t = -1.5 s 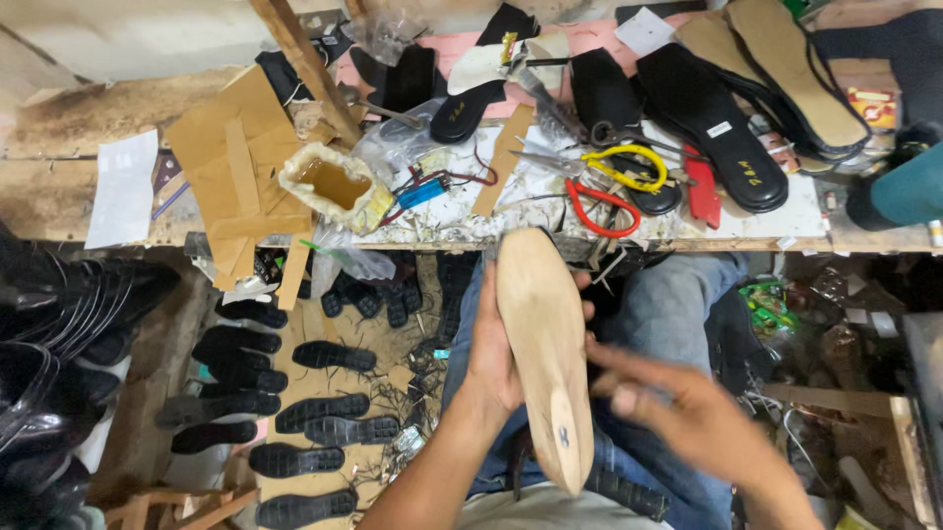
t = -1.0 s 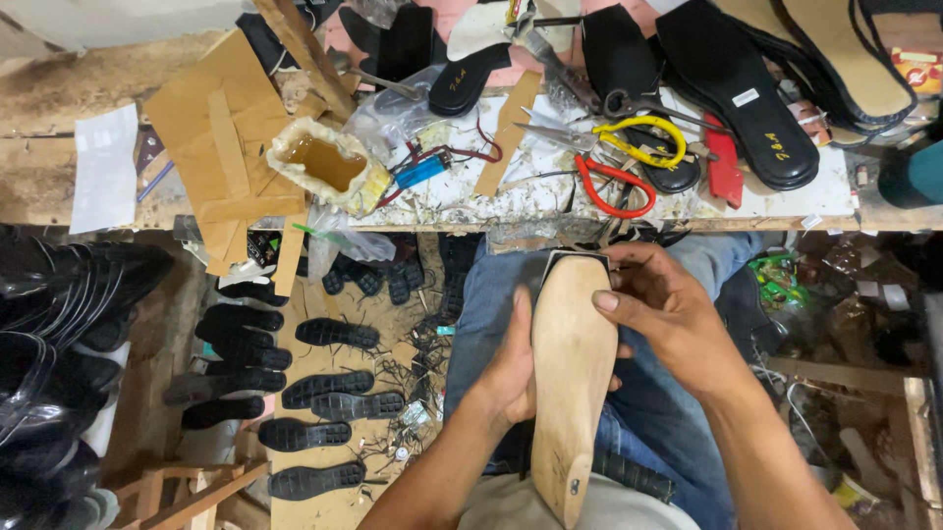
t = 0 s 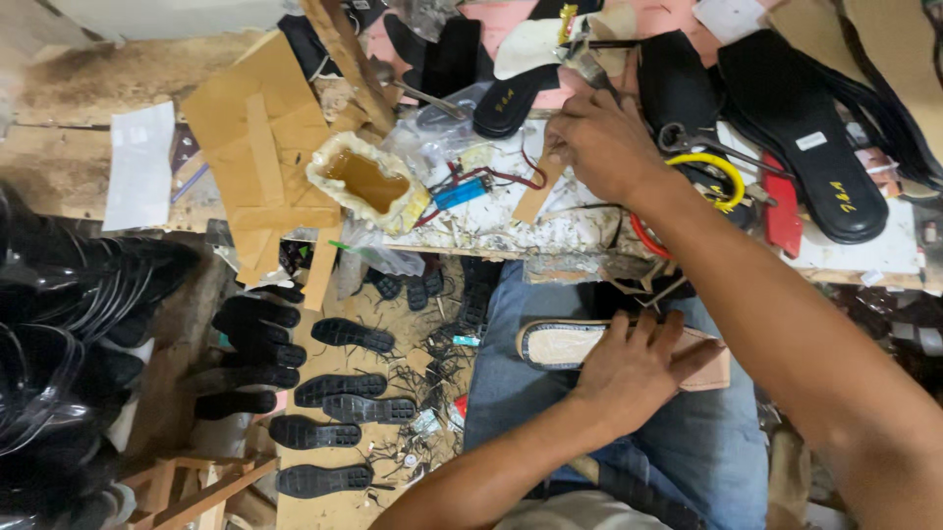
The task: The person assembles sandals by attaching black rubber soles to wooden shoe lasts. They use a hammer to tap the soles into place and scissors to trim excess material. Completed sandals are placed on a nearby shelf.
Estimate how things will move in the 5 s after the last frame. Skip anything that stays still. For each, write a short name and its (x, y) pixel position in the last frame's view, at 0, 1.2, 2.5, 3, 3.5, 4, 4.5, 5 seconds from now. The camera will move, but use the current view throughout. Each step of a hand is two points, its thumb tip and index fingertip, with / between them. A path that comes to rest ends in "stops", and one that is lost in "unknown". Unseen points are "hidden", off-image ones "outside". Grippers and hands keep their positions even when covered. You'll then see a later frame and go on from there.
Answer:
wooden shoe last with black-edged insole: (622, 353) (682, 362) (681, 371) (671, 368) (587, 322) (596, 353) (526, 370) (534, 367)
hammer with black-wrapped handle: (611, 483) (611, 483) (832, 447) (763, 454) (613, 493) stops
scissors with red and yellow handles: (685, 191) (685, 191) (685, 191) (685, 191) (685, 191) (685, 191) (657, 188) (714, 221)
left hand: (673, 366)/(720, 341) (750, 414)/(766, 339) (749, 423)/(756, 346) (721, 438)/(752, 345) (516, 256)/(600, 233) (527, 273)/(613, 253) (515, 310)/(526, 297) (525, 297)/(523, 265)
right hand: (562, 153)/(550, 139) (786, 387)/(782, 378) (840, 477)/(799, 497) (775, 501)/(760, 493) (629, 493)/(663, 390) (641, 489)/(643, 364) (672, 233)/(691, 187) (703, 287)/(749, 240)

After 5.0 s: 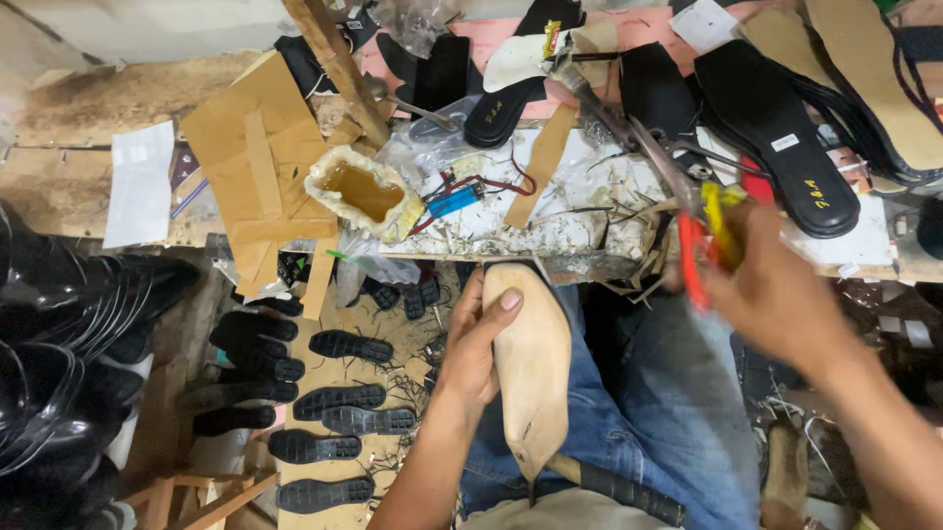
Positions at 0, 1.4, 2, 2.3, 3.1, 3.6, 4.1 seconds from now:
wooden shoe last with black-edged insole: (529, 364) (589, 360) (578, 366) (599, 417) (488, 267) (451, 274) (475, 283)
scissors with red and yellow handles: (695, 221) (660, 355) (681, 363) (675, 337) (632, 363) (643, 372) (640, 365)
left hand: (517, 297)/(515, 266) (616, 335)/(616, 300) (632, 364)/(633, 327) (649, 357)/(644, 296) (574, 319)/(551, 275) (535, 350)/(538, 319) (555, 365)/(554, 338)
right hand: (687, 282)/(728, 237) (676, 411)/(674, 333) (713, 414)/(701, 364) (669, 361)/(657, 350) (633, 405)/(630, 335) (670, 412)/(659, 361) (657, 403)/(648, 373)

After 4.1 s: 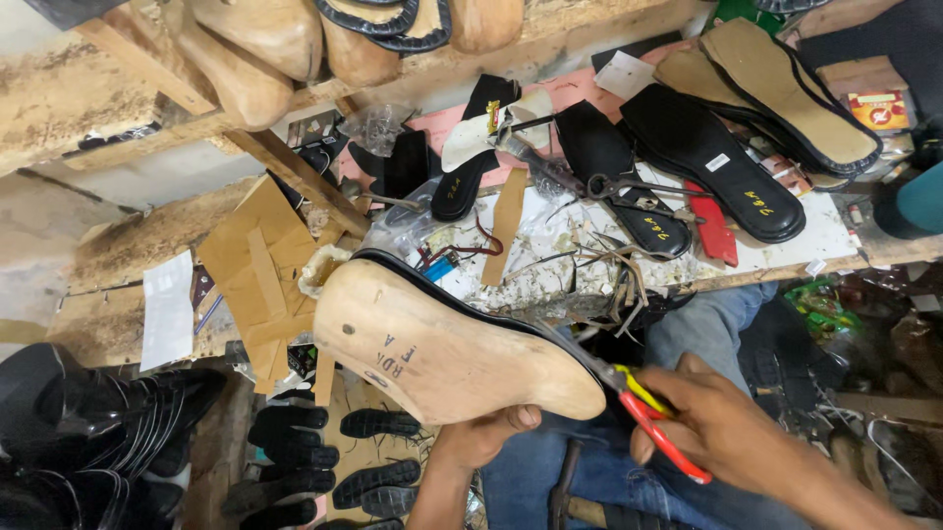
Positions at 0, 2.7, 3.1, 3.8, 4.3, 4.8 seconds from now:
wooden shoe last with black-edged insole: (449, 349) hidden hidden outside (473, 349) (134, 324)
scissors with red and yellow handles: (631, 397) (617, 222) stops
left hand: (535, 413)/(534, 387) (554, 301)/(578, 312) (567, 310)/(584, 309) (696, 435)/(641, 333) (477, 445)/(459, 381) (153, 342)/(73, 362)
right hand: (632, 435)/(621, 407) outside outside outside (583, 462)/(561, 415) (609, 377)/(587, 333)

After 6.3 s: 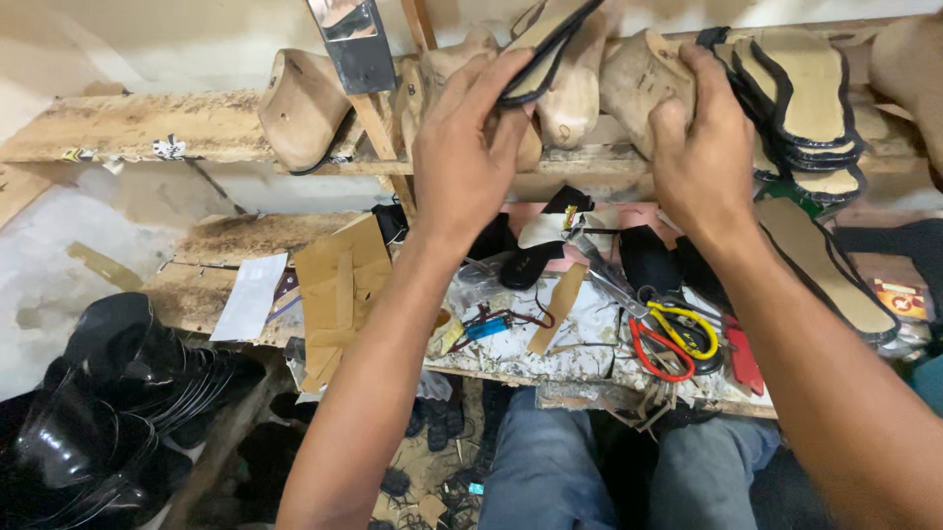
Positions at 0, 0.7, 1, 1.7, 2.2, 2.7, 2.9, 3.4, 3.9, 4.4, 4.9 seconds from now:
stack of tan black-edged insoles: (548, 52) (585, 69) (527, 68) (559, 57) (557, 89) stops
bare wooden shoe last: (648, 88) (653, 117) (660, 186) (712, 397) outside outside (649, 528) outside outside stops
tan insole with black edging: (807, 85) (807, 85) (807, 85) (807, 85) (807, 85) (807, 85) (807, 85) (807, 85) (818, 90) (821, 95) (740, 130)
left hand: (519, 117)/(514, 61) (563, 136)/(573, 90) (544, 125)/(542, 81) (625, 129)/(626, 76) (898, 166)/(889, 81) (659, 82)/(630, 16) (817, 143)/(811, 64) (900, 113)/(896, 68) (887, 139)/(878, 120) (864, 135)/(881, 112) (717, 60)/(717, 46)
right hand: (662, 111)/(672, 57) (657, 177)/(703, 100) (661, 289)/(724, 200) (765, 490)/(757, 403) outside/(668, 490) outside/(664, 495) outside/(655, 487) outside/(663, 499) outside/(670, 508) outside/(666, 508) outside/(668, 510)

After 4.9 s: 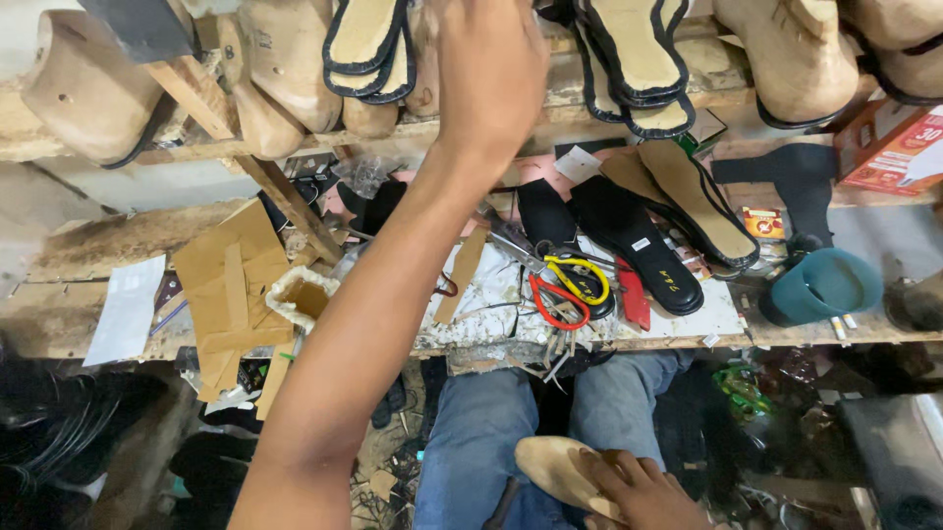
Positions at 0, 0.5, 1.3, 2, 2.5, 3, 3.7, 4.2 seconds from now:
bare wooden shoe last: (575, 476) (571, 474) (572, 475) (577, 474) (621, 412) (578, 426) (555, 431) (551, 425)
tan insole with black edging: (576, 76) (515, 114) (515, 114) (515, 114) (515, 114) (515, 114) hidden hidden
black and tan insole with label: (641, 44) (641, 44) (646, 30) (522, 221) (466, 308) (546, 424) (511, 418) (508, 412)
left hand: outside (672, 71)/(656, 8) (713, 76)/(696, 54) unknown
right hand: (583, 519)/(572, 450) (583, 518)/(571, 448) (587, 519)/(575, 449) (611, 524)/(584, 455) (643, 465)/(634, 419) (552, 469)/(570, 412) (502, 451)/(497, 396) (495, 440)/(493, 393)

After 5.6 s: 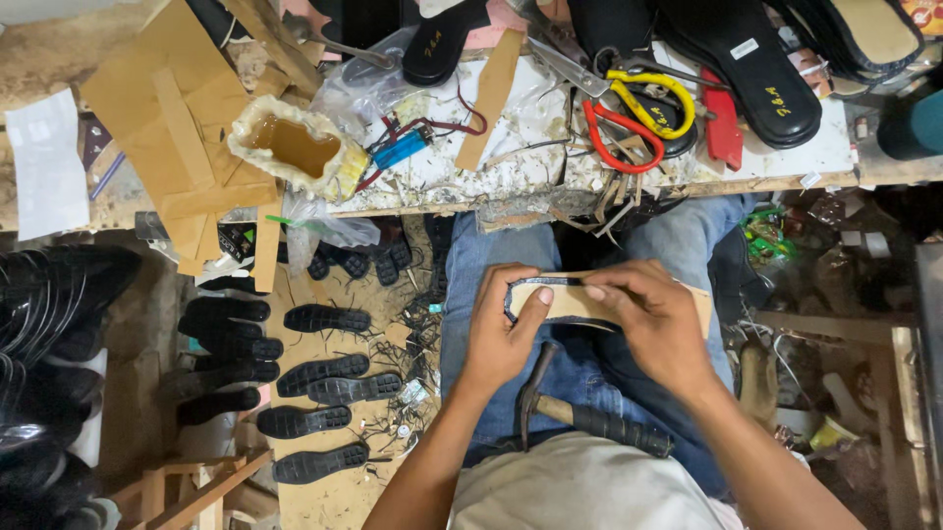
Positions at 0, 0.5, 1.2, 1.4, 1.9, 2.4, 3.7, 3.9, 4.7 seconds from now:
hammer with black-wrapped handle: (592, 421) (592, 421) (592, 421) (592, 421) (592, 421) (636, 364) (617, 325) (596, 425) (596, 425)
bare wooden shoe last: (626, 309) (624, 305) (630, 308) (634, 306) (651, 308) (636, 314) (645, 317) stops
black and tan insole with label: (604, 299) (602, 298) (607, 300) (612, 298) (632, 298) (629, 303) (635, 304) (634, 306) (591, 292)
left hand: (546, 292)/(534, 273) (544, 292)/(531, 273) (539, 285)/(531, 267) (547, 290)/(550, 263) (571, 285)/(559, 263) (570, 286)/(558, 267) (568, 290)/(538, 256) (572, 293)/(555, 258) (673, 363)/(697, 296)
right hand: (600, 290)/(596, 279) (583, 294)/(580, 281) (573, 331)/(574, 269) (571, 327)/(575, 270) (578, 350)/(597, 277) (641, 381)/(621, 380) (620, 366)/(622, 321) (646, 385)/(659, 338) (716, 256)/(714, 238)

